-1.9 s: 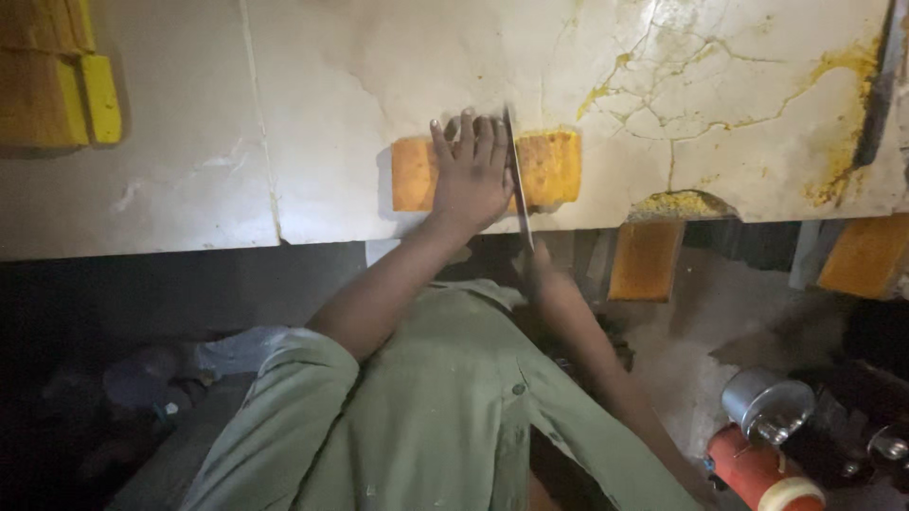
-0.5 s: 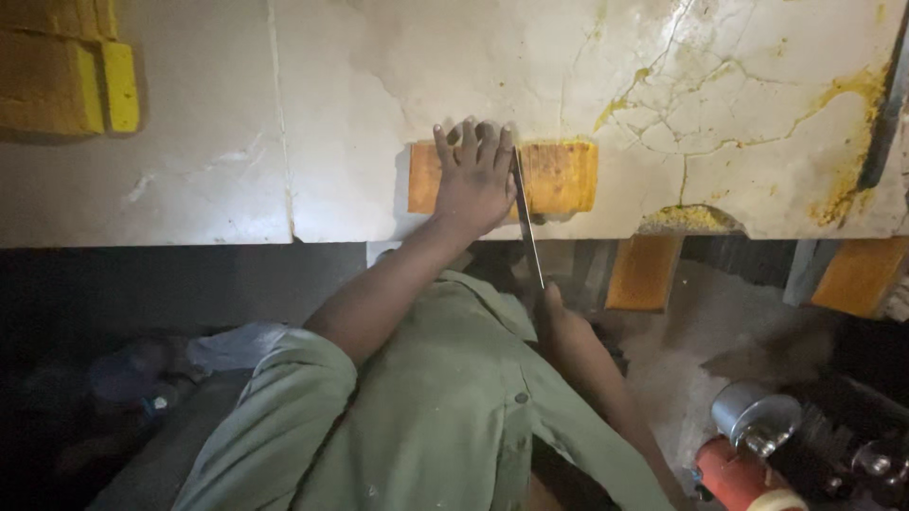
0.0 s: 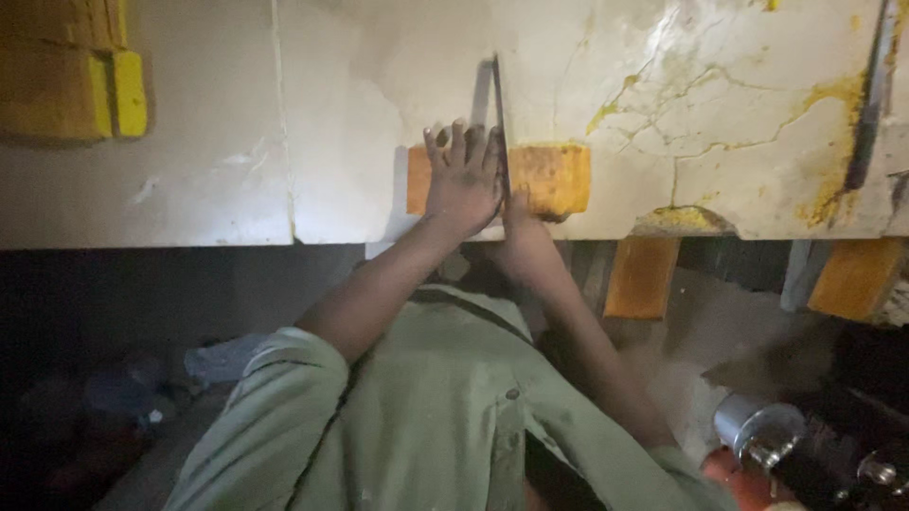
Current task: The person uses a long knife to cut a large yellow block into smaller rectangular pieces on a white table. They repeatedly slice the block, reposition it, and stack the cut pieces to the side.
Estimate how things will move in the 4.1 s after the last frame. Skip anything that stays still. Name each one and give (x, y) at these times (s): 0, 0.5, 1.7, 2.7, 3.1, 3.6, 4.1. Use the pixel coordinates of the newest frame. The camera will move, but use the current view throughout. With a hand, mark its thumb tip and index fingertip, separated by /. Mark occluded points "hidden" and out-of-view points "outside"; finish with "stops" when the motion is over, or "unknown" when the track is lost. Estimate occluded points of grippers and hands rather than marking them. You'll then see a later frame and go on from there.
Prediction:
long knife: (503, 153) (505, 156) (492, 195) (473, 135) (477, 203) (478, 186) (467, 143)
left hand: (498, 177)/(489, 128) (494, 177)/(487, 128) (485, 183)/(473, 135) (465, 167)/(458, 120) (466, 178)/(457, 128) (463, 178)/(456, 128) (455, 174)/(449, 124)
right hand: (491, 252)/(517, 213) (494, 247)/(515, 199) (487, 291)/(507, 249) (460, 224)/(470, 181) (491, 298)/(501, 252) (480, 279)/(495, 244) (455, 236)/(477, 197)

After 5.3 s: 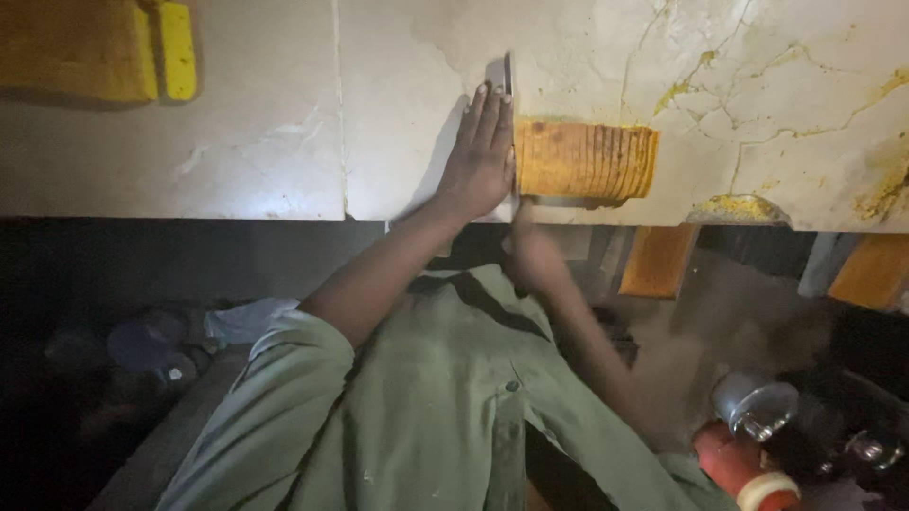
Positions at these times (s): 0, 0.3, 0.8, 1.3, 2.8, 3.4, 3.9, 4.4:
long knife: (513, 153) (510, 138) (510, 118) (500, 178) (476, 164) (560, 213) (664, 202) (646, 91)
yellow loaf block with orange-brown crust: (571, 159) (570, 159) (569, 159) (570, 158) (563, 160) (515, 142) (537, 150) (545, 145)
left hand: (510, 152)/(504, 97) (503, 149)/(498, 97) (494, 152)/(494, 91) (496, 150)/(493, 95) (472, 147)/(464, 89) (436, 123)/(404, 76) (557, 40)/outside (490, 212)/(476, 169)
right hand: (511, 254)/(530, 205) (499, 248)/(524, 202) (496, 213)/(518, 164) (490, 256)/(518, 232) (471, 253)/(492, 212) (539, 269)/(551, 252) (630, 265)/(643, 241) (600, 202)/(616, 197)

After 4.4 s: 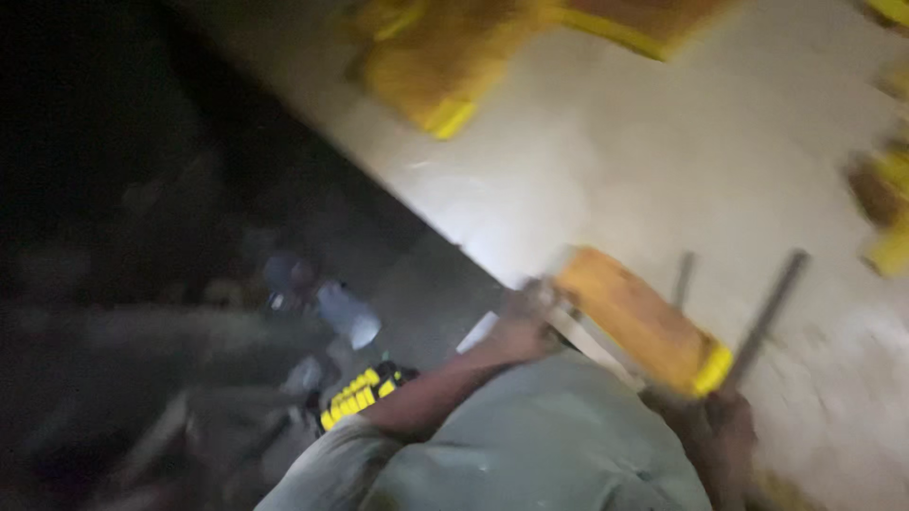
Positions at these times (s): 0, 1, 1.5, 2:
long knife: (753, 338) (684, 48) (614, 255) (755, 331)
yellow loaf block with orange-brown crust: (639, 321) (599, 58) stops
left hand: (563, 334)/(573, 296) (551, 104)/(547, 59) (560, 95)/(557, 55) (608, 204)/(597, 173)
right hand: (661, 399)/(682, 412) (648, 119)/(657, 96) (634, 299)/(637, 296) (799, 398)/(801, 375)

